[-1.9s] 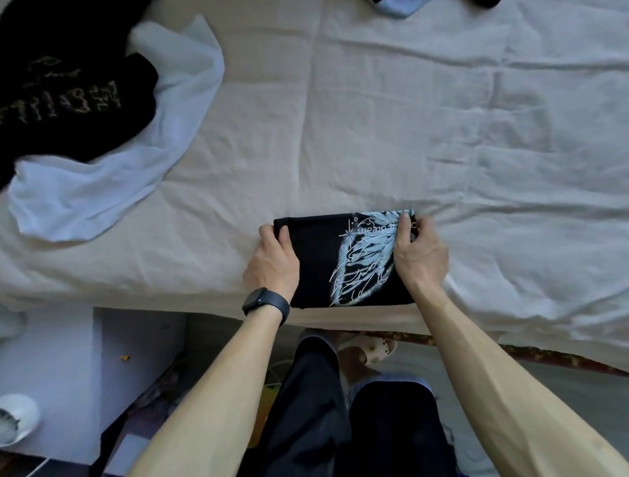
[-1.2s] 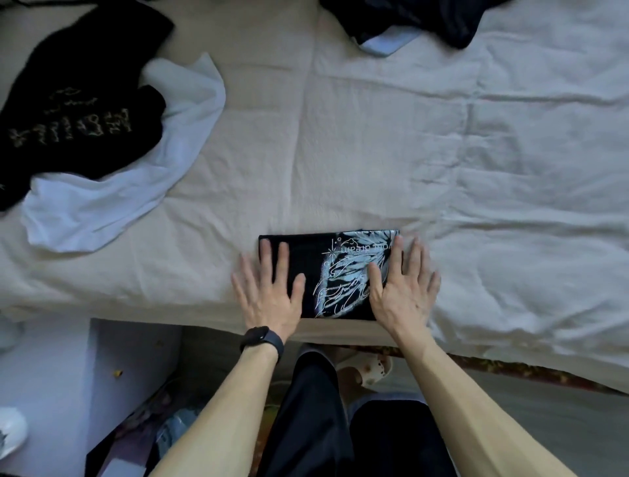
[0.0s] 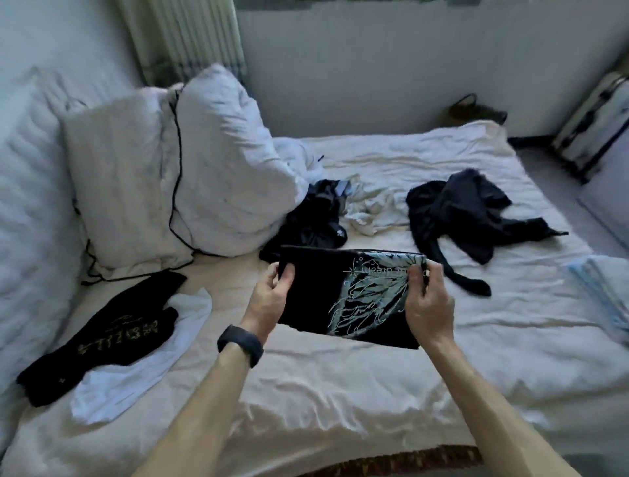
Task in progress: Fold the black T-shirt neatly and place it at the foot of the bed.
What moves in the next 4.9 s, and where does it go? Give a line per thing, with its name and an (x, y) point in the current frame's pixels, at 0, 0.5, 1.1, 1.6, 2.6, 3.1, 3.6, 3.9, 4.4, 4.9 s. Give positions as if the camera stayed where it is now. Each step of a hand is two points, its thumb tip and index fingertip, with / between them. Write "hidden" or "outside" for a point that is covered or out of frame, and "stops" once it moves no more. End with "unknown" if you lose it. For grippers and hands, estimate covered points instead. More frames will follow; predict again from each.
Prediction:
black T-shirt with pale blue butterfly print: (349, 296) (606, 159) outside outside outside outside outside outside outside outside
left hand: (291, 271)/(297, 278) (476, 89)/(465, 97) outside outside outside outside outside outside outside outside
right hand: (414, 265)/(415, 269) outside outside outside outside outside outside outside (614, 244)/(612, 246) (605, 243)/(601, 246)

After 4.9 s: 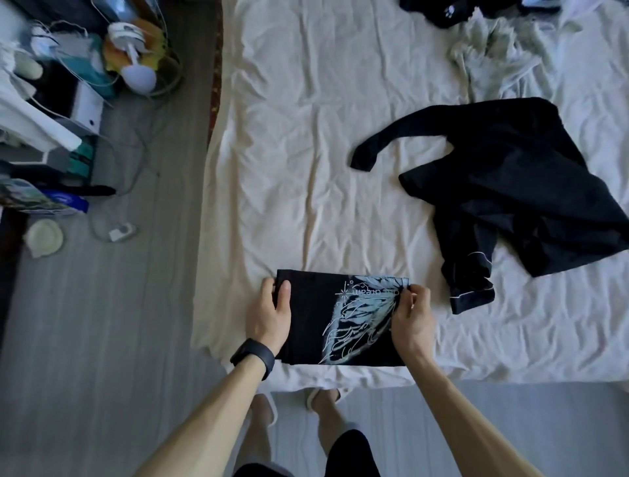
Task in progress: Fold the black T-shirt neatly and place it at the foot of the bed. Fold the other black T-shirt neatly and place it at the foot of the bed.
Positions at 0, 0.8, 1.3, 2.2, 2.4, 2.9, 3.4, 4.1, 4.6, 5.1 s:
black T-shirt with pale blue butterfly print: (342, 319) (331, 307) (331, 307) (331, 307) (331, 307) (331, 307) hidden hidden hidden hidden
left hand: (283, 280)/(281, 291) (339, 317)/(333, 285) (337, 314)/(333, 282) (202, 297)/(226, 259) (0, 273)/(41, 221) unknown
right hand: (407, 292)/(405, 292) (355, 302)/(358, 281) (351, 302)/(358, 277) (311, 336)/(304, 304) (132, 364)/(141, 307) unknown

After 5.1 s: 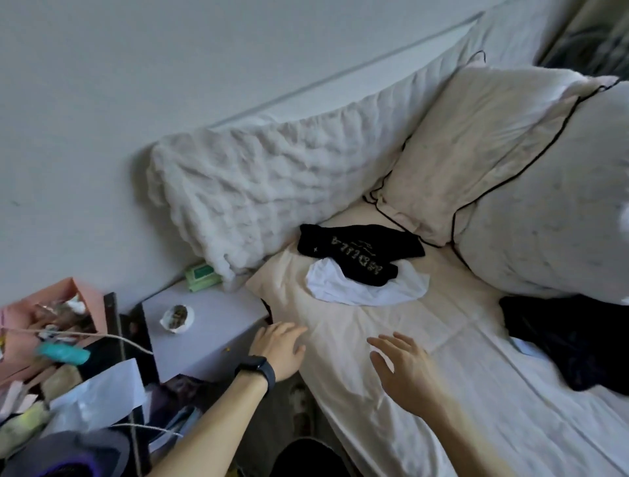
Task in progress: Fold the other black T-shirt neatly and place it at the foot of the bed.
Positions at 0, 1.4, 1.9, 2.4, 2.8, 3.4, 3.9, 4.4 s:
black T-shirt with MDLILA lettering: (362, 251) (361, 239) (473, 304) outside (585, 358) (620, 324) outside outside
left hand: (305, 343)/(307, 324) (357, 219)/(356, 239) (535, 242)/(550, 232) outside (626, 288)/(577, 256) outside outside outside
right hand: (374, 350)/(367, 335) (368, 235)/(367, 239) (587, 254)/(598, 241) outside outside outside outside unknown

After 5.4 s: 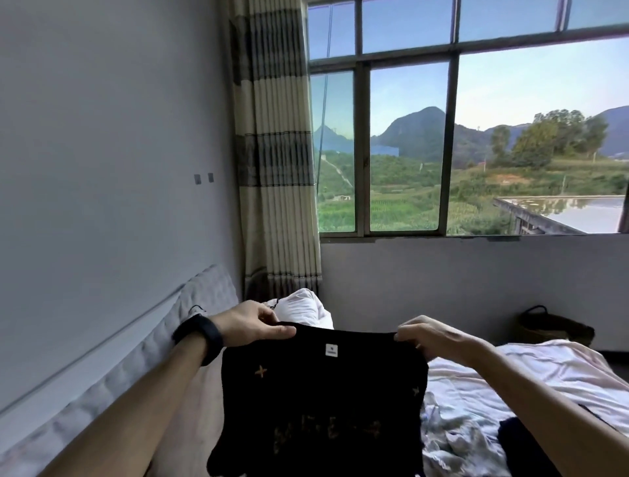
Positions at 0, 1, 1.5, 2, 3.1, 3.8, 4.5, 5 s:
black T-shirt with MDLILA lettering: (324, 443) (255, 439) outside outside outside outside outside outside
left hand: (293, 330)/(278, 338) (242, 301)/(229, 312) (216, 388)/(202, 381) (266, 380)/(255, 397) outside outside outside outside
right hand: (390, 340)/(411, 339) (293, 416)/(299, 397) (376, 354)/(380, 365) (445, 427)/(439, 422) outside outside outside outside

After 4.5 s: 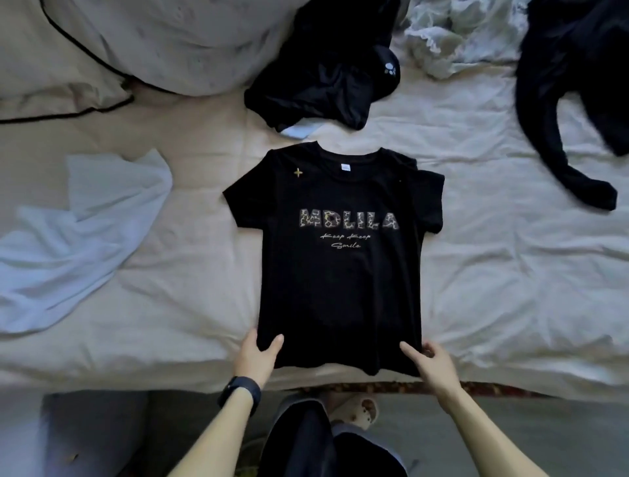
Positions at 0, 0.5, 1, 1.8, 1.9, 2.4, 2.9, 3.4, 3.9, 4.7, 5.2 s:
black T-shirt with MDLILA lettering: (342, 261) (348, 304) (349, 319) (357, 311) (356, 306) (369, 305) (368, 307) (352, 305) (351, 303) (351, 303) (344, 302)
left hand: (281, 334)/(257, 325) (255, 392)/(255, 397) (281, 394)/(269, 372) (419, 247)/(419, 220) (437, 240)/(435, 213) (459, 230)/(464, 232) (483, 242)/(482, 240) (358, 257)/(377, 266) (424, 224)/(409, 220) (385, 255)/(379, 231) (403, 301)/(365, 258)
right hand: (401, 345)/(409, 351) (448, 392)/(446, 401) (434, 394)/(441, 382) (459, 266)/(456, 272) (460, 266)/(457, 271) (471, 277)/(470, 282) (459, 284)/(459, 288) (394, 311)/(401, 301) (415, 284)/(405, 296) (401, 294)/(398, 320) (391, 249)/(400, 219)

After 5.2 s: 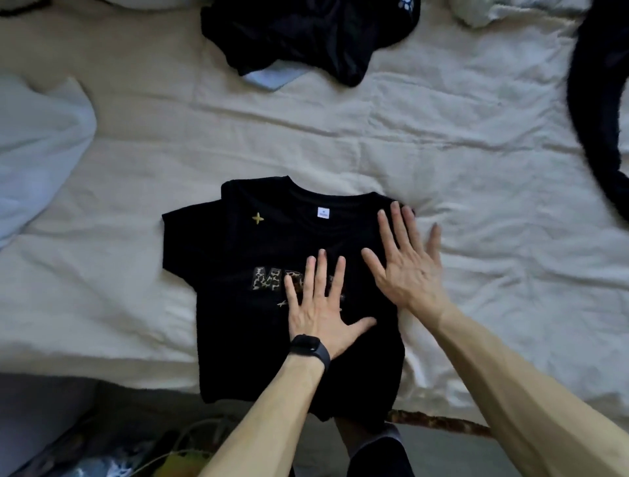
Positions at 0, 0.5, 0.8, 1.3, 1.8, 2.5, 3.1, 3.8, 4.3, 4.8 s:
black T-shirt with MDLILA lettering: (300, 307) (300, 307) (290, 314) (273, 311) (269, 312) (308, 317) (299, 315) (305, 308) (305, 308) (310, 300)
left hand: (373, 317)/(335, 258) (192, 268)/(152, 269) (184, 254)/(158, 235) (149, 254)/(142, 255) (160, 262)/(156, 269) (242, 293)/(227, 278) (227, 286)/(211, 276) (270, 259)/(269, 210) (277, 292)/(285, 253) (221, 395)/(194, 376)
right hand: (370, 250)/(387, 213) (231, 223)/(232, 185) (188, 212)/(194, 202) (171, 202)/(169, 189) (167, 201)/(158, 199) (249, 213)/(275, 206) (227, 199)/(246, 200) (341, 268)/(357, 235) (339, 283)/(356, 251) (358, 412)/(377, 407)

